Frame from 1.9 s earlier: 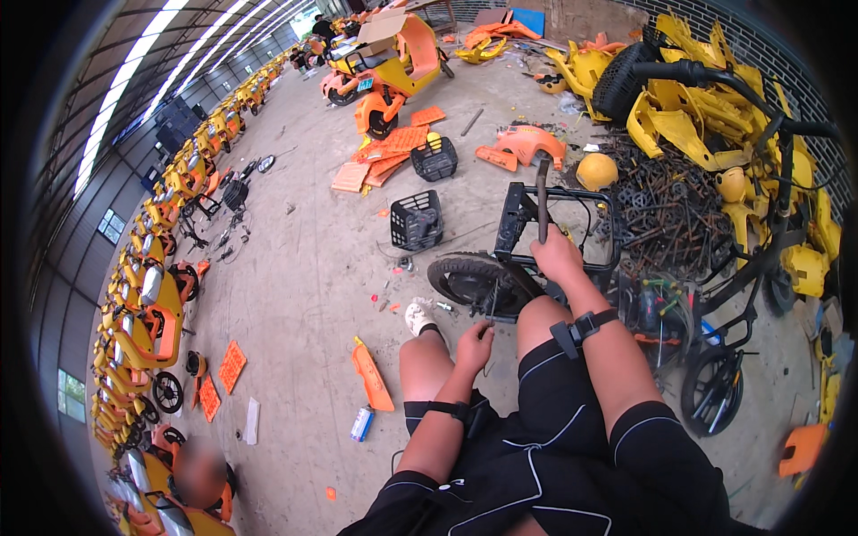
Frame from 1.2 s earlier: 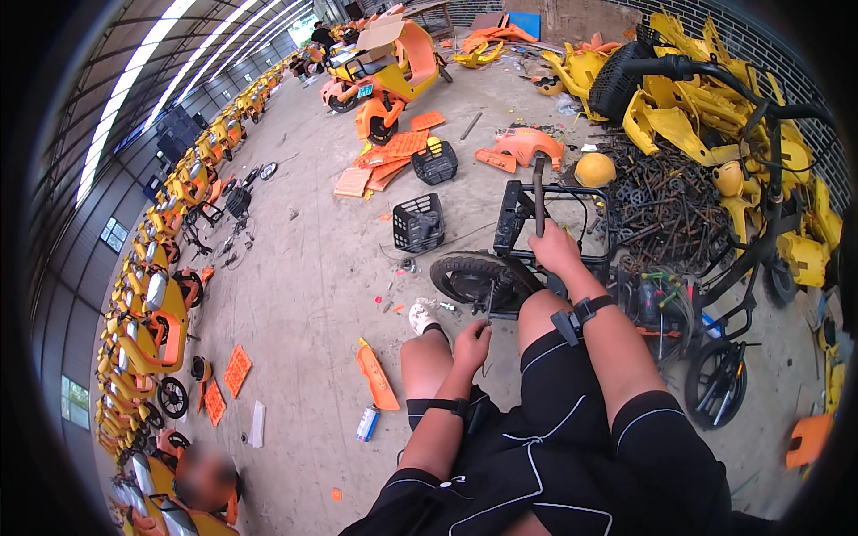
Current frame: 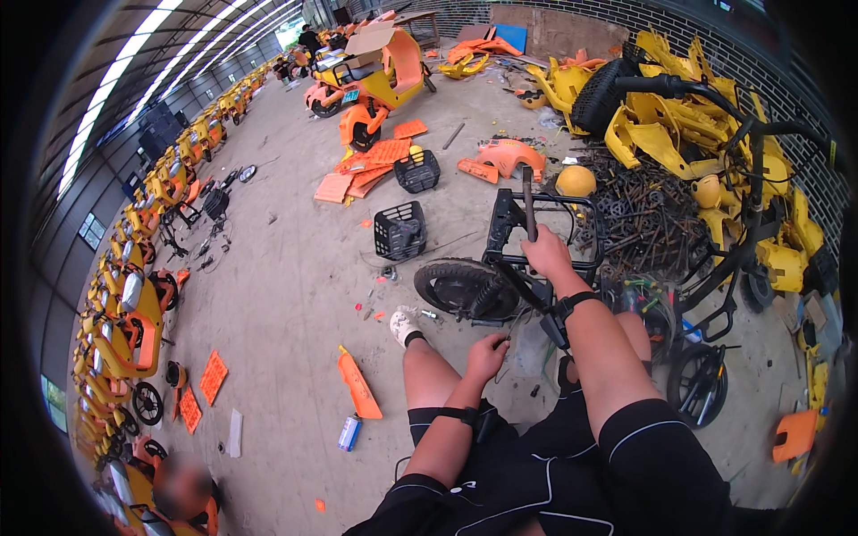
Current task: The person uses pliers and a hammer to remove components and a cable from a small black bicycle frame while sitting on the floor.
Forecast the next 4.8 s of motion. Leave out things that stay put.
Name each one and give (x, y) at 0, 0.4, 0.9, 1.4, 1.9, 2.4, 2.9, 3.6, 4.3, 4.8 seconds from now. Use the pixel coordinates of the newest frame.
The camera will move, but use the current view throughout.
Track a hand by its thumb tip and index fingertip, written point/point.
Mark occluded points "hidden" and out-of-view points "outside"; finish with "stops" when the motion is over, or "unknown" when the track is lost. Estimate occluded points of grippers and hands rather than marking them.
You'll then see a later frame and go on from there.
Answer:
hammer with dark handle: (530, 210) (528, 210) (529, 213) (531, 210) (544, 212) (543, 212) (542, 212) (560, 197) (517, 245) (519, 252)
thin grey-black cable: (511, 332) (509, 331) (518, 333) (495, 321) (458, 300) (444, 249) (442, 234) (458, 248) stops
left hand: (507, 343)/(505, 336) (505, 340)/(503, 335) (515, 344)/(511, 338) (497, 332)/(497, 332) (464, 310)/(465, 305) (451, 263)/(451, 253) (446, 248)/(446, 242) (453, 256)/(451, 253) (458, 254)/(457, 249) (460, 253)/(459, 248)
right hand: (527, 243)/(534, 238) (527, 241)/(534, 237) (522, 246)/(528, 246) (522, 239)/(523, 244) (538, 236)/(537, 238) (535, 232)/(533, 235) (535, 232)/(532, 234) (549, 229)/(546, 217) (516, 280)/(516, 276) (511, 287)/(512, 284)

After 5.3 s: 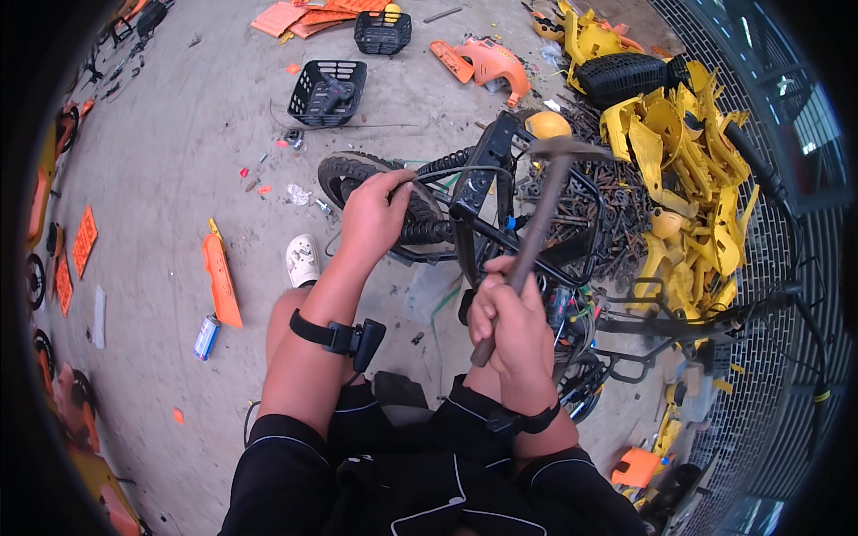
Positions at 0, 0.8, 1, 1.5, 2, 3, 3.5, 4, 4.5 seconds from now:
hammer with dark handle: (536, 230) (631, 240) (581, 237) (565, 221) (519, 230) (574, 197) (552, 191) (548, 187) (544, 185)
thin grey-black cable: (418, 177) (418, 181) (423, 178) (426, 179) (434, 182) (429, 193) (425, 186) (433, 187) (442, 192)
left hand: (408, 187)/(409, 177) (411, 190)/(412, 179) (415, 188)/(416, 177) (417, 188)/(417, 177) (423, 194)/(423, 182) (418, 206)/(416, 195) (418, 197)/(415, 185) (421, 203)/(420, 189) (429, 209)/(433, 190)
right hand: (489, 281)/(488, 267) (566, 295)/(568, 281) (513, 287)/(519, 276) (517, 275)/(523, 262) (484, 283)/(486, 267) (545, 217)/(545, 212) (531, 214)/(525, 214) stops

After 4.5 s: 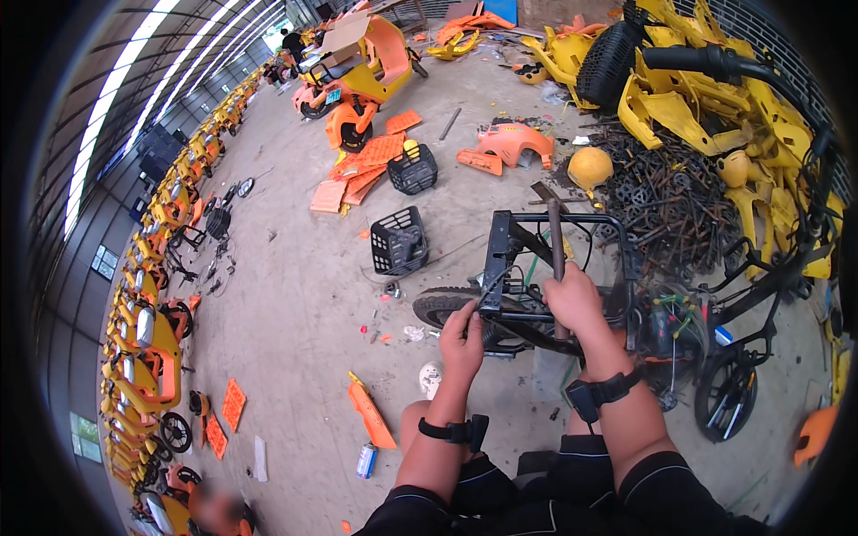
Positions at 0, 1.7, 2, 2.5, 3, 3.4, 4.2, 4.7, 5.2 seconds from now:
left hand: (477, 316)/(474, 301) (486, 318)/(484, 294) (487, 316)/(487, 296) (487, 315)/(488, 297) (488, 316)/(488, 298) (488, 317)/(488, 299) (490, 322)/(489, 299) (494, 320)/(490, 298) (497, 325)/(491, 300)

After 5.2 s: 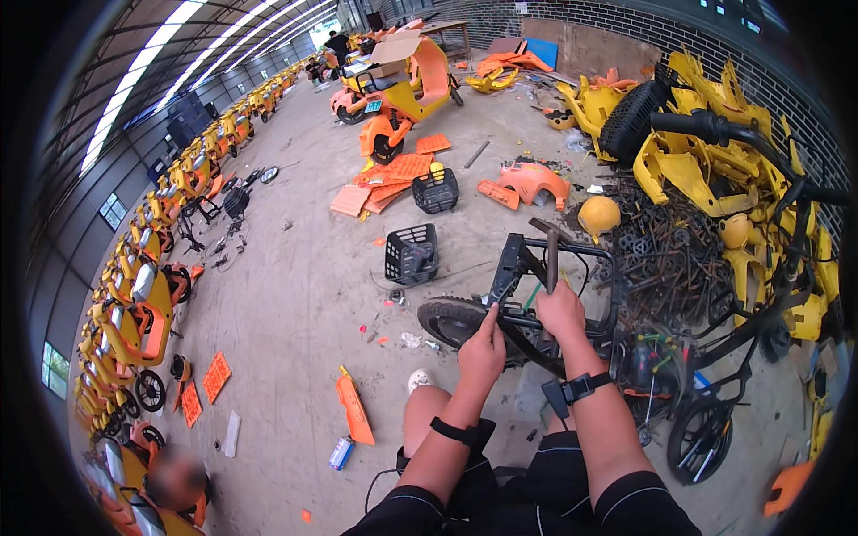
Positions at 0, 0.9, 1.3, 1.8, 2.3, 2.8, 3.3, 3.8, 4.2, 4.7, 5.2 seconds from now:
hammer with dark handle: (552, 265) (552, 272) (552, 271) (552, 270) (553, 274) (551, 275) (566, 263) (520, 297) (523, 303) (521, 300) (545, 274)
thin grey-black cable: (500, 301) (498, 307) (497, 303) (498, 301) (487, 304) (482, 293) (486, 287) (480, 287) (477, 291) (466, 290) (468, 291)
left hand: (497, 327)/(495, 304) (489, 333)/(491, 309) (488, 329)/(492, 304) (490, 328)/(494, 300) (480, 319)/(481, 296) (472, 303)/(474, 293) (481, 293)/(482, 289) (476, 292)/(475, 289) (474, 297)/(471, 292) (461, 298)/(458, 294) (463, 297)/(461, 293)
right hand: (544, 294)/(556, 293) (545, 295)/(557, 296) (545, 296)/(557, 297) (544, 295)/(557, 297) (546, 298)/(555, 299) (545, 295)/(557, 299) (555, 290)/(558, 280) (526, 339)/(518, 329) (527, 337)/(518, 331) (524, 327)/(523, 334) (541, 310)/(535, 323)

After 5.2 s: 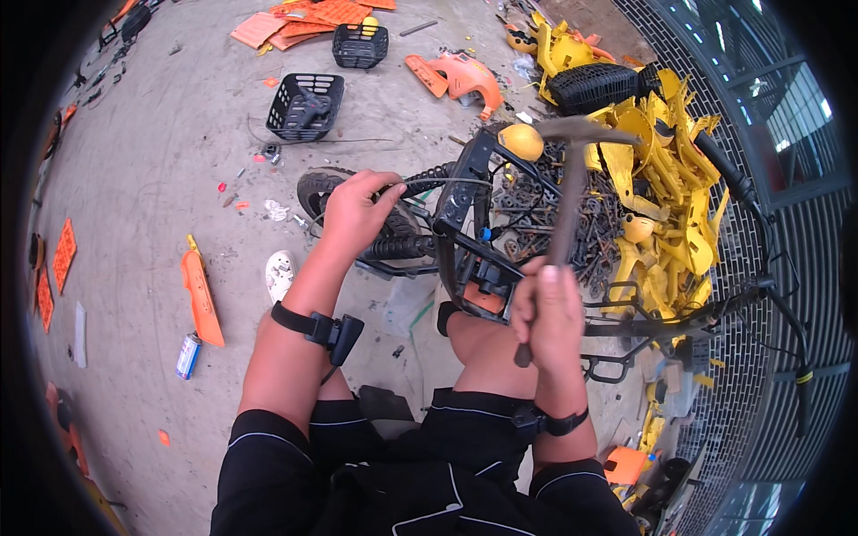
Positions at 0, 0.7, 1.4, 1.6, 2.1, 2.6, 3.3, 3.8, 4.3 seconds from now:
hammer with dark handle: (566, 221) (531, 229) (611, 202) (549, 227) (615, 237) (612, 218) (496, 238) (484, 239) (492, 246)
thin grey-black cable: (409, 182) (403, 181) (407, 189) (414, 185) (420, 184) (427, 185) (428, 188) (420, 187) (414, 187)
left hand: (400, 189)/(396, 182) (397, 191)/(394, 183) (401, 196)/(397, 188) (405, 193)/(402, 186) (413, 190)/(410, 183) (418, 192)/(417, 183) (422, 196)/(418, 190) (414, 196)/(408, 190) (406, 197)/(403, 189)
right hand: (547, 265)/(523, 273) (533, 264)/(512, 283) (599, 259)/(567, 272) (524, 267)/(507, 285) (556, 277)/(537, 278) (563, 264)/(544, 271) (489, 276)/(482, 290) (467, 284)/(465, 295) (485, 278)/(475, 297)

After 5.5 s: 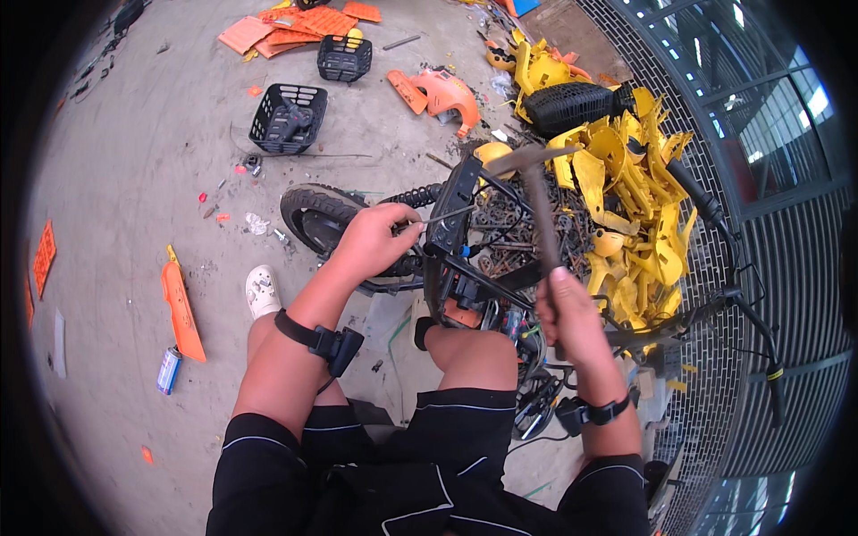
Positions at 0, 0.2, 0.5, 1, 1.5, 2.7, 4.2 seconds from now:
hammer with dark handle: (546, 234) (630, 231) (536, 238) (545, 248) (556, 244) (489, 266) (584, 240)
thin grey-black cable: (428, 221) (423, 219) (417, 210) (413, 208) (421, 213) (429, 211) (421, 209)
left hand: (418, 229)/(415, 221) (417, 226)/(414, 221) (410, 218)/(407, 213) (408, 215)/(405, 209) (414, 219)/(412, 212) (420, 220)/(416, 213) (413, 215)/(407, 209)
right hand: (559, 271)/(543, 296) (603, 281)/(570, 298) (548, 276)/(532, 299) (552, 289)/(534, 307) (563, 287)/(539, 303) (496, 296)/(488, 322) (573, 295)/(543, 313)

